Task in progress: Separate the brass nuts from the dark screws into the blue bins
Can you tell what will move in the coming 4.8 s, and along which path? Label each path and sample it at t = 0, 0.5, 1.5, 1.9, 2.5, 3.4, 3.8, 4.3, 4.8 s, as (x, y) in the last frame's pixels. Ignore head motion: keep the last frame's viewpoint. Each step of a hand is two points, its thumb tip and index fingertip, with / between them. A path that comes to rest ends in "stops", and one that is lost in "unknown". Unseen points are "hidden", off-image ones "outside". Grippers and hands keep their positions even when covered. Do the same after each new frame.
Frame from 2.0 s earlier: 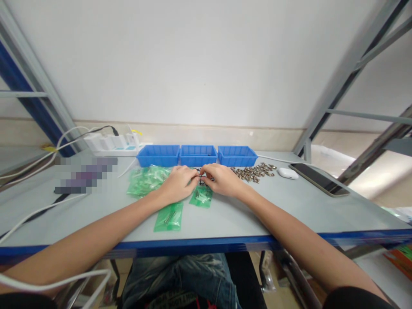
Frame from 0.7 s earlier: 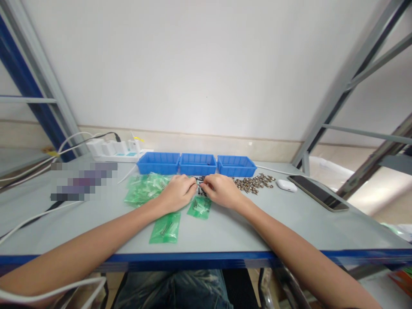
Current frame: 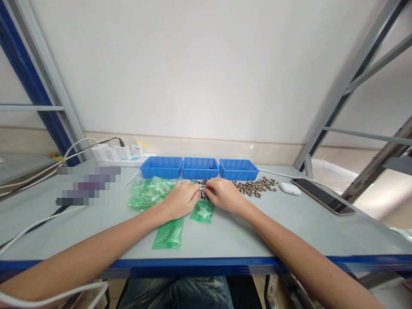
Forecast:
right hand: (205, 189)/(208, 194) (206, 187)/(208, 191) (205, 187)/(207, 191) (206, 191)/(205, 189) (206, 189)/(206, 193) (205, 186)/(205, 191) (205, 188)/(203, 189) (205, 188)/(203, 185) (206, 185)/(206, 190)

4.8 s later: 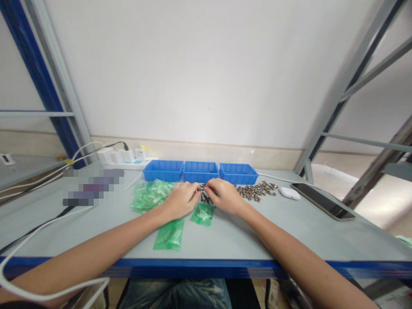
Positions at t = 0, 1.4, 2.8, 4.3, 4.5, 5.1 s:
dark screw with metal fitting: (202, 188) (201, 187) (219, 172) hidden hidden hidden
left hand: (200, 192)/(200, 194) (199, 189)/(196, 198) (200, 200)/(200, 202) (202, 196)/(203, 198) (201, 196)/(200, 194) (199, 193)/(196, 198)
right hand: (206, 189)/(207, 194) (207, 190)/(204, 189) (220, 172)/(220, 172) (209, 195)/(204, 197) (206, 194)/(203, 195) (206, 194)/(205, 196)

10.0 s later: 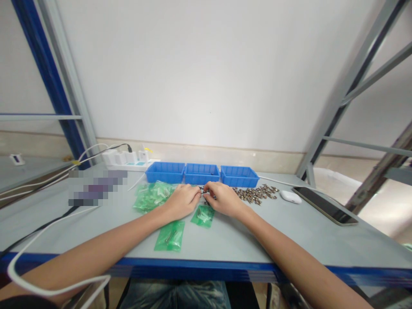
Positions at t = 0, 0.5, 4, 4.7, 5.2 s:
white cable with yellow tag: (77, 163) (77, 163) hidden (126, 127) hidden

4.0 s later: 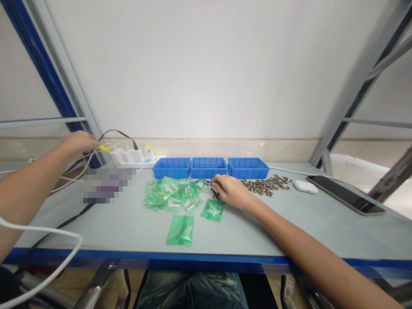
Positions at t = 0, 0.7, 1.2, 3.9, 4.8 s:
white cable with yellow tag: hidden (127, 124) hidden (102, 159) (102, 159)

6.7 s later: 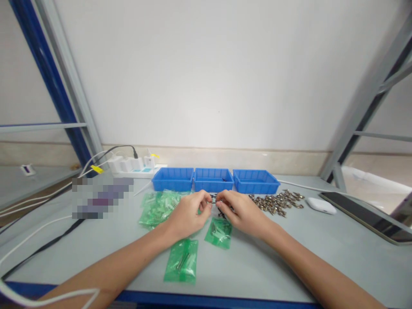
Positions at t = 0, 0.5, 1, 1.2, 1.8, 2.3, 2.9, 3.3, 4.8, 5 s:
dark screw with metal fitting: (214, 201) (215, 201) (215, 200) (214, 200) (227, 172) hidden hidden hidden hidden hidden
small green bag of metal parts: hidden hidden hidden hidden hidden (205, 202) (212, 194) (220, 190) (220, 209) (221, 207)
left hand: (209, 205)/(211, 205) (212, 206)/(212, 203) (210, 206)/(211, 209) (210, 205)/(211, 209) (211, 209)/(212, 204) (204, 208)/(202, 201) (203, 192)/(204, 195) (211, 195)/(213, 201) (214, 200)/(216, 203) (214, 200)/(217, 204)
right hand: (218, 204)/(217, 204) (220, 201)/(220, 206) (220, 206)/(217, 203) (221, 204)/(217, 203) (230, 175)/(232, 172) (220, 203)/(218, 203) (217, 192)/(215, 205) (220, 195)/(219, 190) (222, 196)/(220, 199) (221, 192)/(223, 199)

